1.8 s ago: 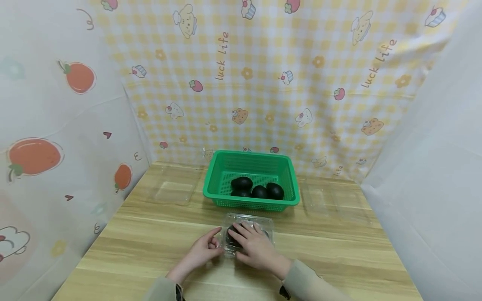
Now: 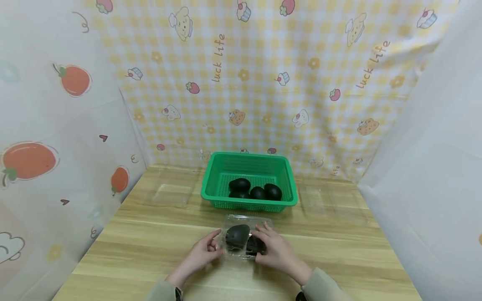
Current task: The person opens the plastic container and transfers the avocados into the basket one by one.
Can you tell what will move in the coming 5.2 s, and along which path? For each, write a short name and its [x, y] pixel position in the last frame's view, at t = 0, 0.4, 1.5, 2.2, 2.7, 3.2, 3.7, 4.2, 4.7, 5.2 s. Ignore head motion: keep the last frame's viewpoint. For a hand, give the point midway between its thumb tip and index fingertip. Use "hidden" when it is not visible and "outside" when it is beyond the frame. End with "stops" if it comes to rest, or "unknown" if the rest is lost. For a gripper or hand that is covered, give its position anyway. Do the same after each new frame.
left hand: [218, 243] [219, 243] [219, 243] [219, 242] [217, 241] [215, 238] [213, 233] [215, 231] [214, 234] [217, 243]
right hand: [252, 245] [252, 245] [253, 243] [255, 240] [255, 235] [256, 227] [258, 221] [262, 221] [269, 218] [273, 217]

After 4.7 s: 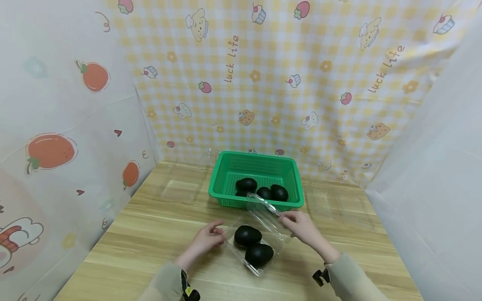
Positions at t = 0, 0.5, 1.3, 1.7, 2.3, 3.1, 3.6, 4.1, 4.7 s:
clear plastic clamshell container: [257, 237] [258, 237] [260, 239] [263, 241] [265, 245] [259, 240] stops
dark avocado: [247, 237] [248, 236] [250, 237] [250, 237] [248, 234] [245, 226] stops
left hand: [221, 231] [224, 240] [227, 239] [224, 235] [222, 225] [222, 217] stops
right hand: [275, 218] [279, 217] [288, 220] [295, 225] [305, 251] [298, 261] [296, 259] [255, 227] [235, 226]

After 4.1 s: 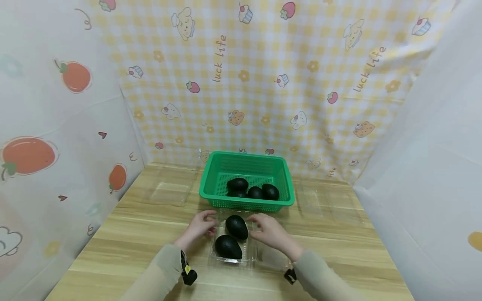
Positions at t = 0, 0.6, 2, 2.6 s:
dark avocado: [236, 227] [234, 224] [252, 177] [255, 182]
right hand: [246, 227] [227, 227] [247, 176] [231, 211]

